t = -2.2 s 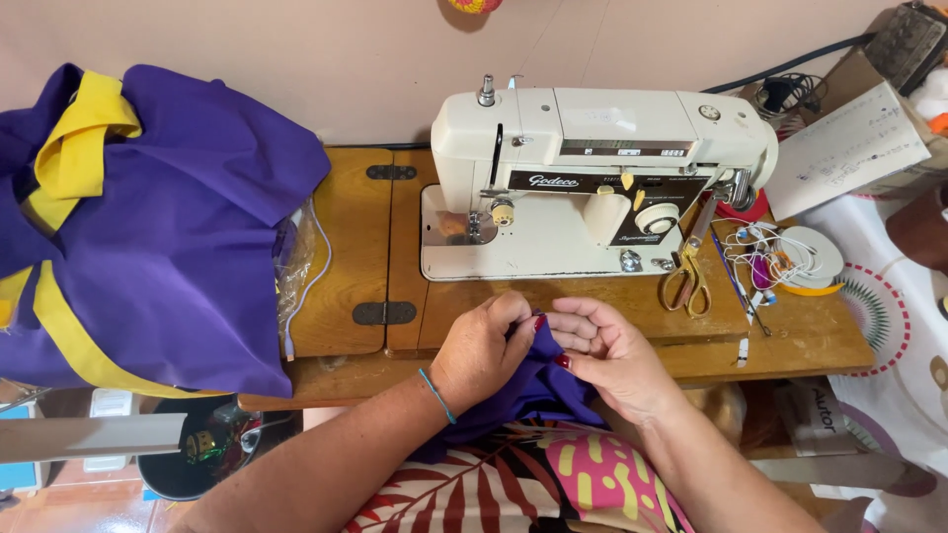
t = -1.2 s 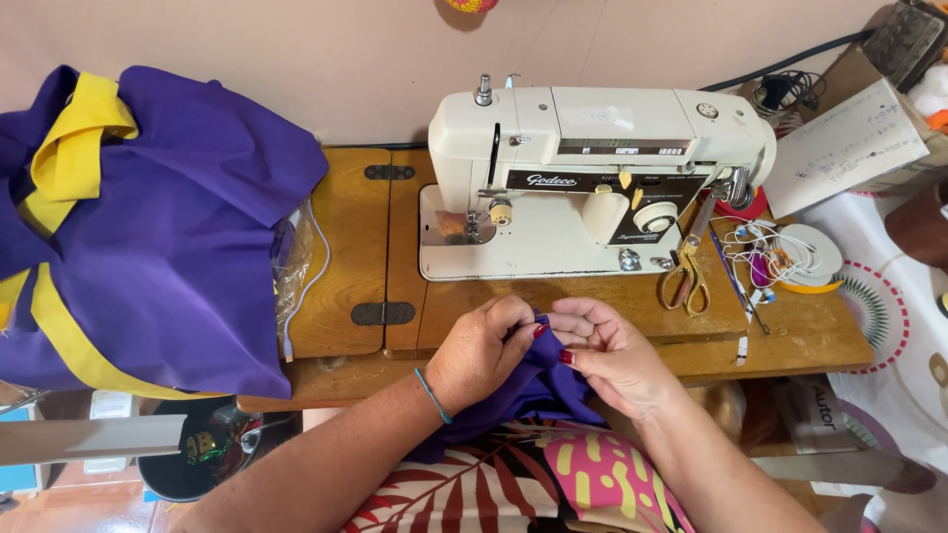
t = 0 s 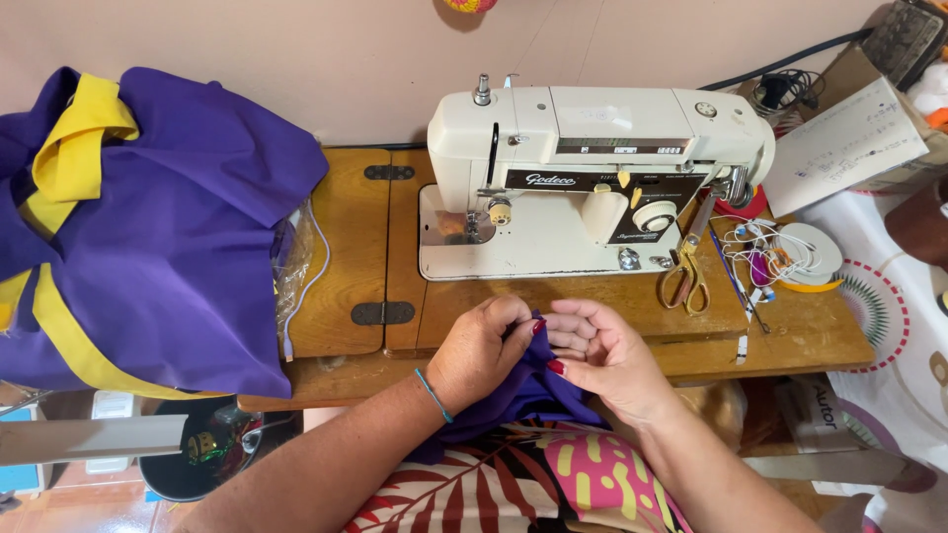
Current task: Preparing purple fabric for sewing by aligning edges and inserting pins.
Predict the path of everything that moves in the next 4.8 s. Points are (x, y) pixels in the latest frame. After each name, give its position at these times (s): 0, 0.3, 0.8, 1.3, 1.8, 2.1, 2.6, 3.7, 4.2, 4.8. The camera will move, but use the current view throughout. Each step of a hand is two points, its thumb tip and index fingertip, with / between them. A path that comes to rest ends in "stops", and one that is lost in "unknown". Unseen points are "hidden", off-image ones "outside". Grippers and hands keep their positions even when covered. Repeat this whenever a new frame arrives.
right hand: (553, 371)/(559, 303) (551, 373)/(556, 305) (552, 368)/(552, 305) (554, 348)/(554, 332) (540, 358)/(555, 340) (549, 355)/(547, 338) (548, 353)/(547, 336) (541, 354)/(542, 339) (537, 353)/(538, 338) (539, 347)/(535, 341)

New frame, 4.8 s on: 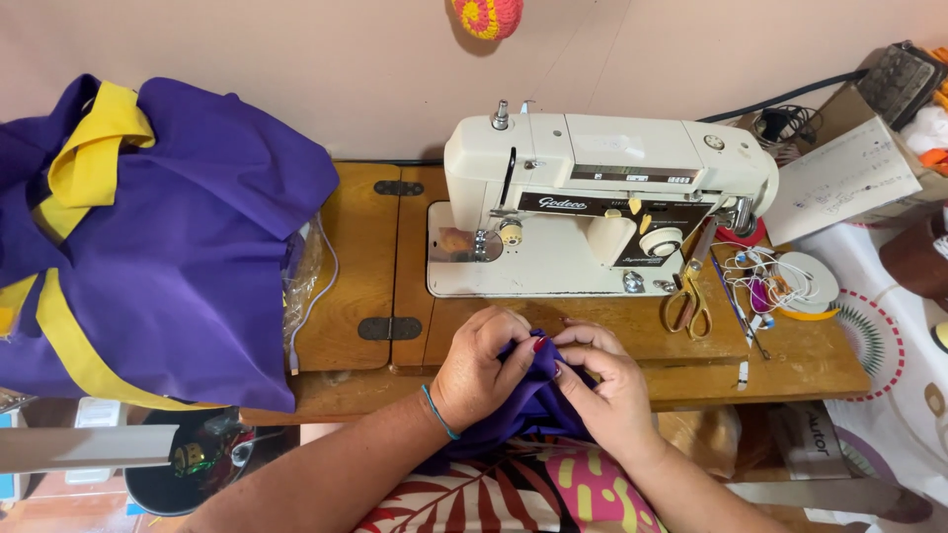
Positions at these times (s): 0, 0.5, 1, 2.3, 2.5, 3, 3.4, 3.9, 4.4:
purple fabric panel: (530, 409) (520, 411) (517, 411) (525, 409) (523, 409) (522, 411) (524, 415) (530, 397) (589, 364)
left hand: (536, 340)/(525, 347) (545, 358)/(528, 353) (536, 360)/(524, 356) (532, 353)/(525, 348) (532, 354)/(527, 350) (531, 355)/(529, 355) (537, 367)/(527, 372) (433, 342)/(425, 333) (365, 306)/(365, 310)
right hand: (551, 366)/(547, 360) (551, 369)/(551, 371) (549, 372)/(551, 373) (560, 365)/(552, 350) (555, 364)/(545, 355) (559, 364)/(542, 361) (565, 361)/(550, 366) (659, 303)/(644, 308) (820, 260)/(827, 267)

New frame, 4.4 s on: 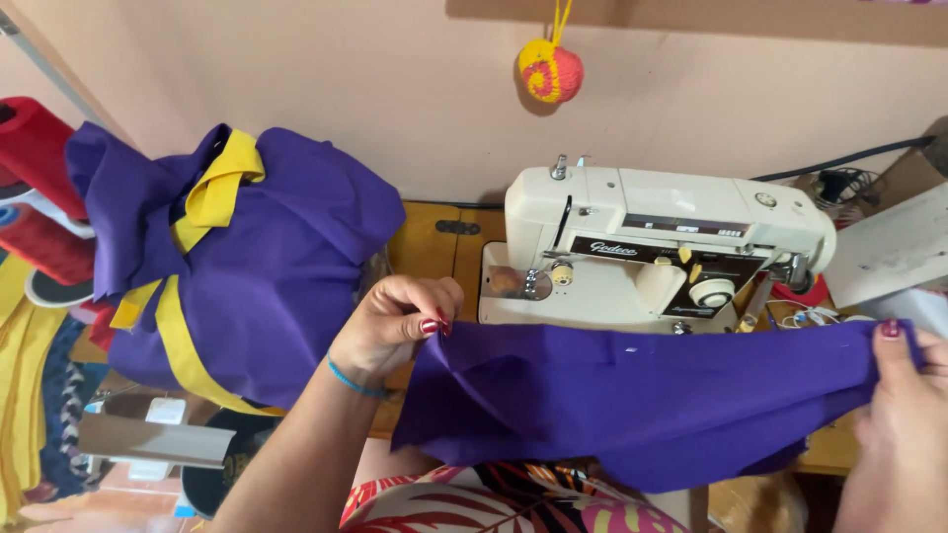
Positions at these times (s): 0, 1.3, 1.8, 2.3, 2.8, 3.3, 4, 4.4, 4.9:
purple fabric panel: (637, 403) (658, 387) (648, 386) (628, 395) (585, 402) (587, 402) (581, 396) (565, 384) (564, 386)
left hand: (435, 323)/(434, 327) (446, 320)/(450, 313) (433, 285)/(435, 288) (393, 324)/(393, 328) (425, 307)/(418, 321) (427, 313)/(426, 316) stops

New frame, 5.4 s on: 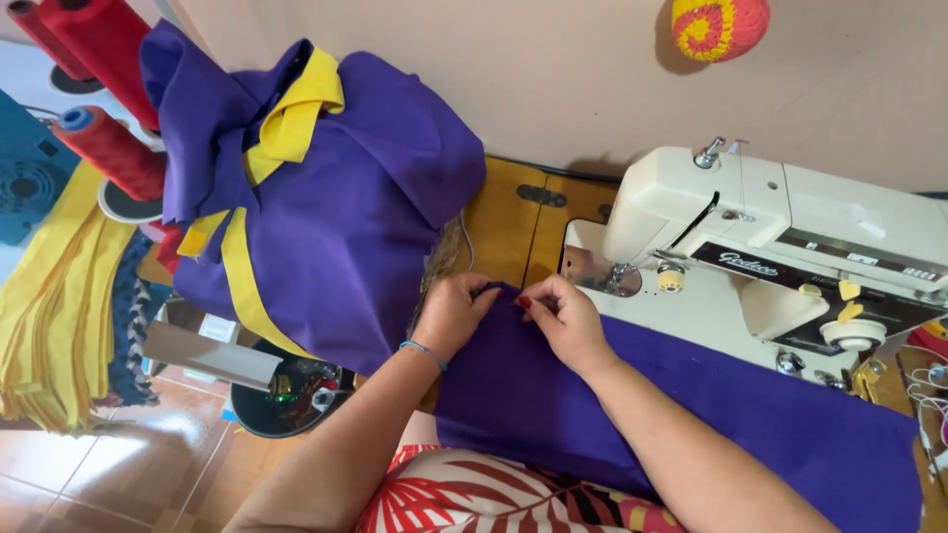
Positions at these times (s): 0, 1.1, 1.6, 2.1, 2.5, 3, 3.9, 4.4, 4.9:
purple fabric panel: (667, 415) (674, 405) (680, 411) (657, 424) (671, 430) (669, 433) (661, 450) (650, 442) (656, 438)
left hand: (498, 291)/(496, 289) (495, 289)/(496, 285) (496, 294)/(509, 264) (561, 269)/(523, 278) (573, 289)/(552, 289) (591, 329)/(561, 337) (541, 373)/(519, 362) (587, 370)/(556, 363) (573, 372)/(551, 372)
right hand: (525, 301)/(523, 298) (524, 314)/(520, 307) (517, 310)/(516, 303) (672, 327)/(650, 309) (685, 316)/(667, 295) (636, 337)/(642, 293) (603, 352)/(600, 304) (632, 334)/(629, 296) (750, 304)/(707, 301)

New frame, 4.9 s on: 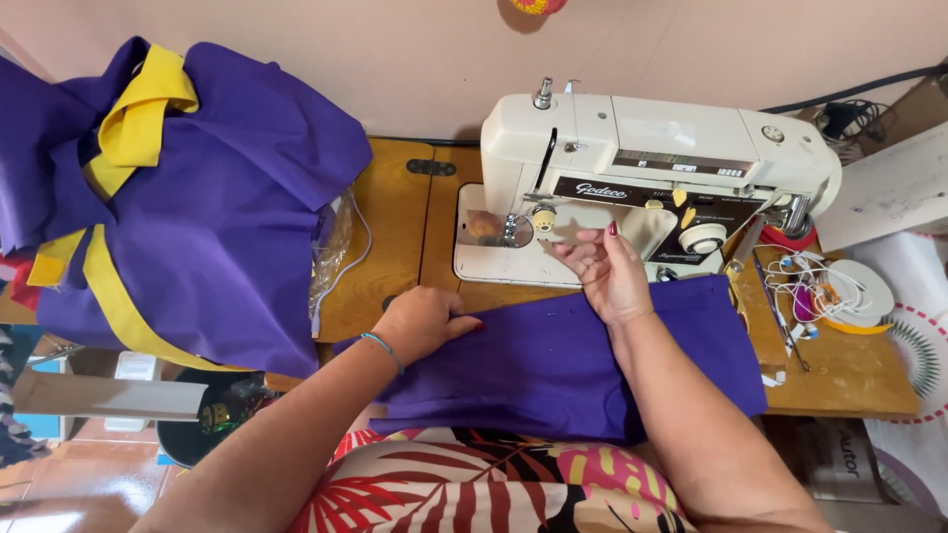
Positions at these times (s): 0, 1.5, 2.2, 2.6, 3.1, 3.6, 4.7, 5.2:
purple fabric panel: (555, 364) (554, 319) (539, 351) (542, 374) (554, 375) (551, 373) (562, 367) (562, 372)
straight pin: hidden hidden (473, 274) (478, 294) (483, 314) (480, 325) hidden hidden
left hand: (473, 321)/(455, 326) (476, 325)/(450, 327) (471, 324)/(450, 324) (465, 319)/(453, 318) (458, 325)/(450, 318) (458, 330)/(466, 322) (515, 292)/(490, 303) (513, 290)/(489, 305)
right hand: (615, 227)/(582, 233) outside (487, 272)/(483, 276) (496, 300)/(492, 305) (492, 314)/(492, 311) (484, 324)/(486, 319) (571, 313)/(566, 305) (562, 317)/(561, 311)

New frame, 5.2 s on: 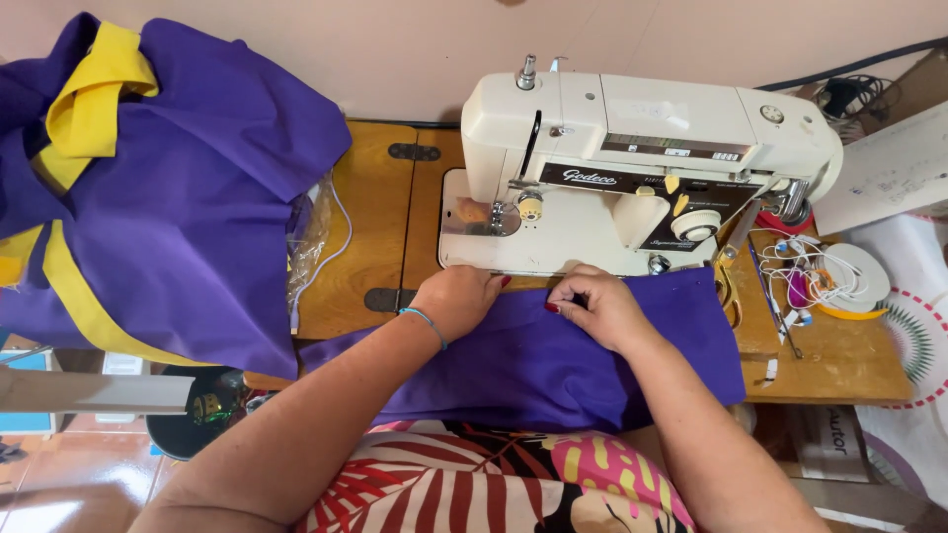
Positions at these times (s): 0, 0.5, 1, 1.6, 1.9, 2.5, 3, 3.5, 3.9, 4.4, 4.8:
straight pin: (548, 305) (562, 297) (559, 302) (559, 303) (565, 307) (570, 308) (570, 307) (571, 309) hidden hidden hidden
left hand: (501, 280)/(476, 296) (502, 277)/(481, 292) (506, 302)/(500, 306) (525, 314)/(534, 302) (537, 342)/(555, 310) (558, 334)/(542, 319) (489, 335)/(473, 320) (565, 317)/(536, 321) (545, 322)/(557, 322) (545, 321)/(558, 321) (530, 316)/(541, 313)
right hand: (551, 307)/(550, 301) (576, 297)/(578, 295) (573, 303)/(577, 299) (565, 307)/(569, 304) (569, 308)/(571, 306) (572, 308)/(573, 307) (575, 307)/(577, 308) (575, 309)/(576, 311) (571, 312)/(574, 312) (569, 316)/(572, 312) (574, 307)/(575, 306)

